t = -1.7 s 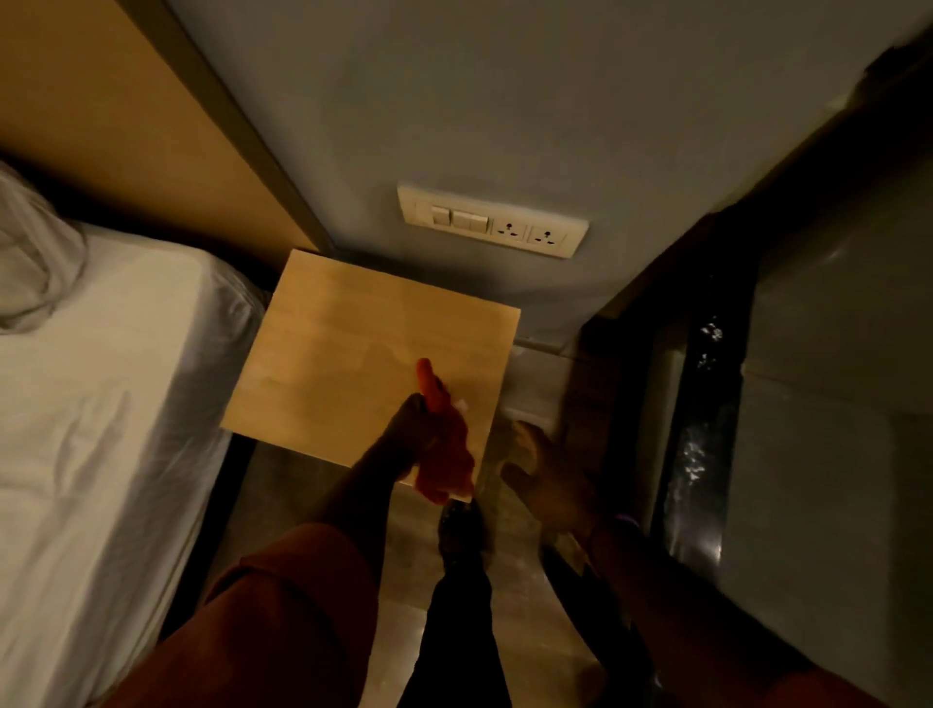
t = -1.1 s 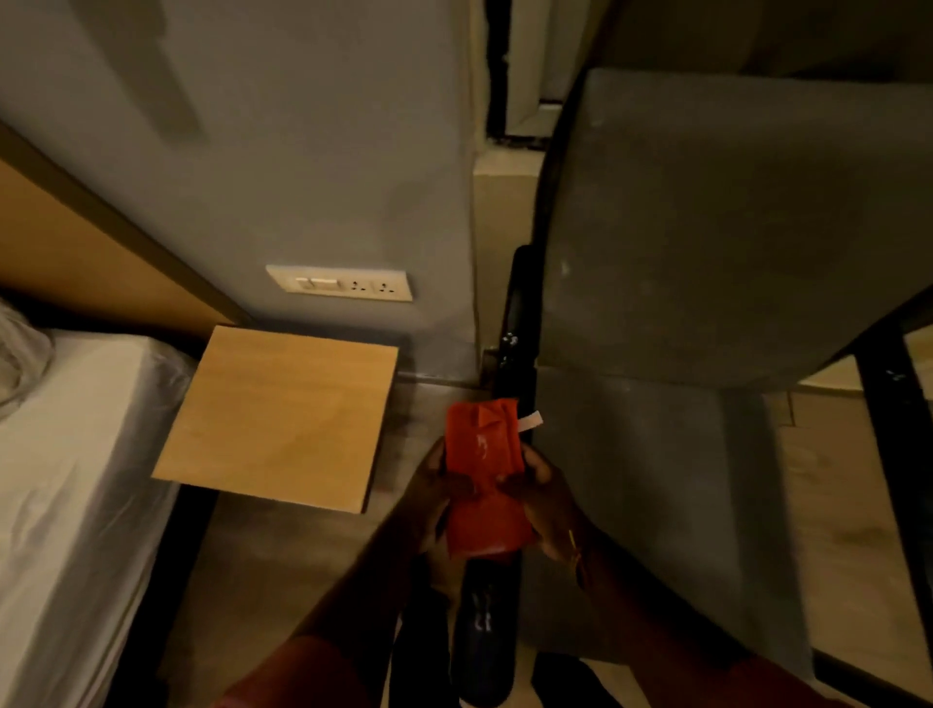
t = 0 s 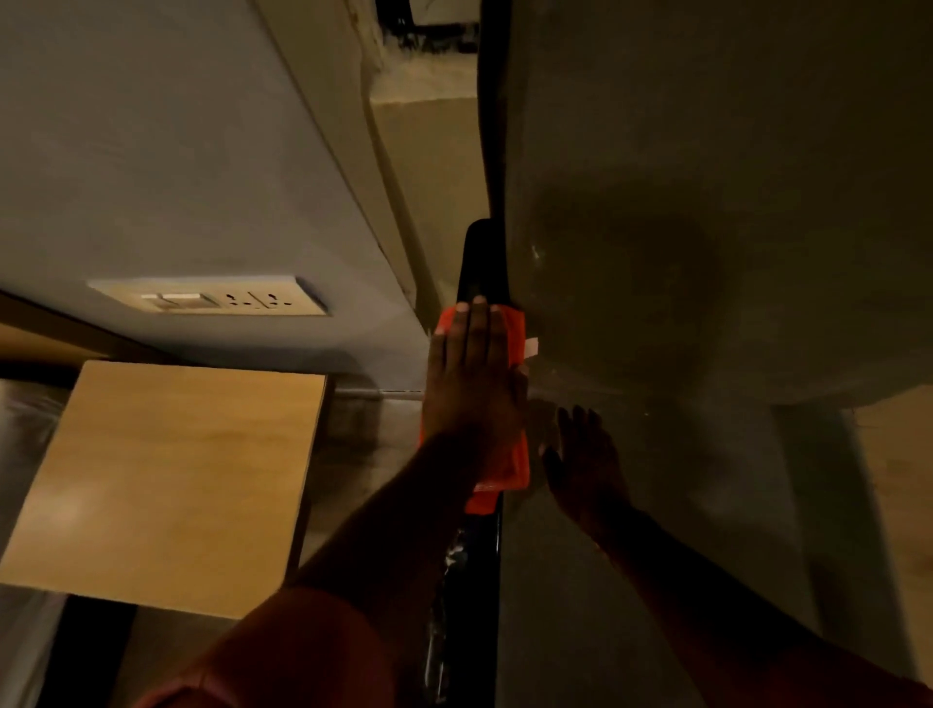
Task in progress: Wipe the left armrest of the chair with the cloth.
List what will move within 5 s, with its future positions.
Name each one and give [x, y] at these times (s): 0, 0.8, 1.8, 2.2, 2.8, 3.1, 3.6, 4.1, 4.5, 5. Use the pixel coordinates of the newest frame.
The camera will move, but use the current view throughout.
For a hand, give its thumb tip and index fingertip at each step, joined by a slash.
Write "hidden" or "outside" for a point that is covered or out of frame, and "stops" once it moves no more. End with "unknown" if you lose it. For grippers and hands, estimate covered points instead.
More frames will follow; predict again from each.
red cloth: [478, 406] [476, 462] outside outside outside [478, 561] [475, 433] [473, 428] [464, 582] outside
left hand: [519, 367]/[491, 308] [509, 434]/[478, 372] outside outside outside [443, 502]/[429, 480] [515, 382]/[480, 328] [512, 392]/[481, 335] [514, 557]/[479, 480] outside
right hand: [547, 443]/[565, 405] [534, 528]/[558, 481] outside outside outside [495, 519]/[504, 519] [535, 425]/[547, 410] [531, 512]/[556, 467] [538, 607]/[563, 553] outside/[553, 696]

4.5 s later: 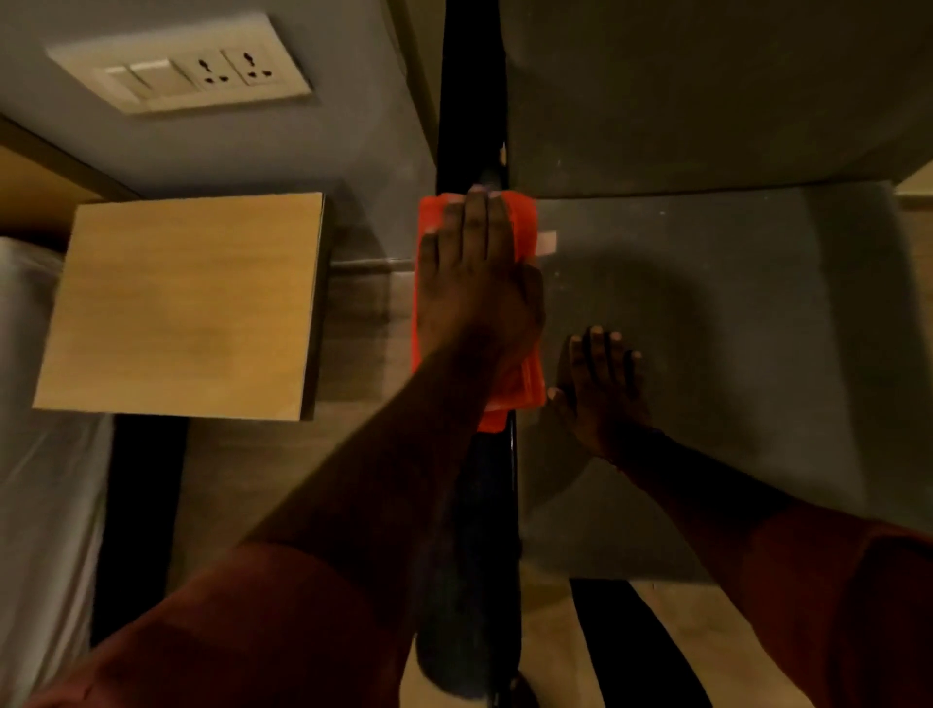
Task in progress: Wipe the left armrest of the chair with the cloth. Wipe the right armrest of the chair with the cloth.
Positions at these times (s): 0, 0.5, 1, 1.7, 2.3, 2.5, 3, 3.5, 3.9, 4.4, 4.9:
red cloth: [480, 307] [479, 523] [469, 657] outside outside outside outside outside outside outside outside
left hand: [529, 267]/[490, 197] [531, 492]/[488, 410] [519, 637]/[482, 540] outside/[806, 702] outside outside [896, 226]/[864, 210] [863, 265]/[793, 254] [865, 308]/[808, 269] [892, 442]/[833, 391] [909, 515]/[847, 456]
right hand: [556, 392]/[581, 343] [552, 521]/[574, 466] [553, 591]/[531, 602] outside outside outside outside outside outside outside outside

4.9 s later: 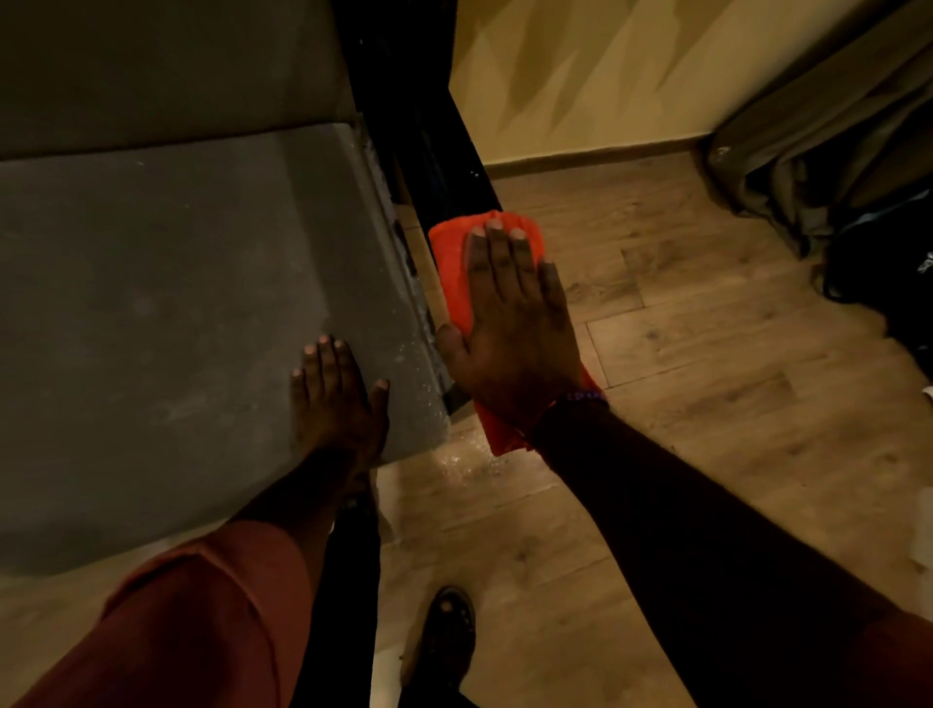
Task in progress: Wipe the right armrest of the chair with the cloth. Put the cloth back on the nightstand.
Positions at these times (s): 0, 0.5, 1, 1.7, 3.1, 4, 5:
red cloth: [509, 331] [471, 224] outside [385, 19] [524, 352] hidden outside
left hand: [381, 382]/[334, 348] [361, 338]/[325, 301] [323, 158]/[289, 134] [322, 182]/[283, 160] [395, 405]/[381, 401] unknown
right hand: [446, 321]/[485, 233] [453, 173]/[464, 125] outside outside [507, 379]/[491, 341] unknown

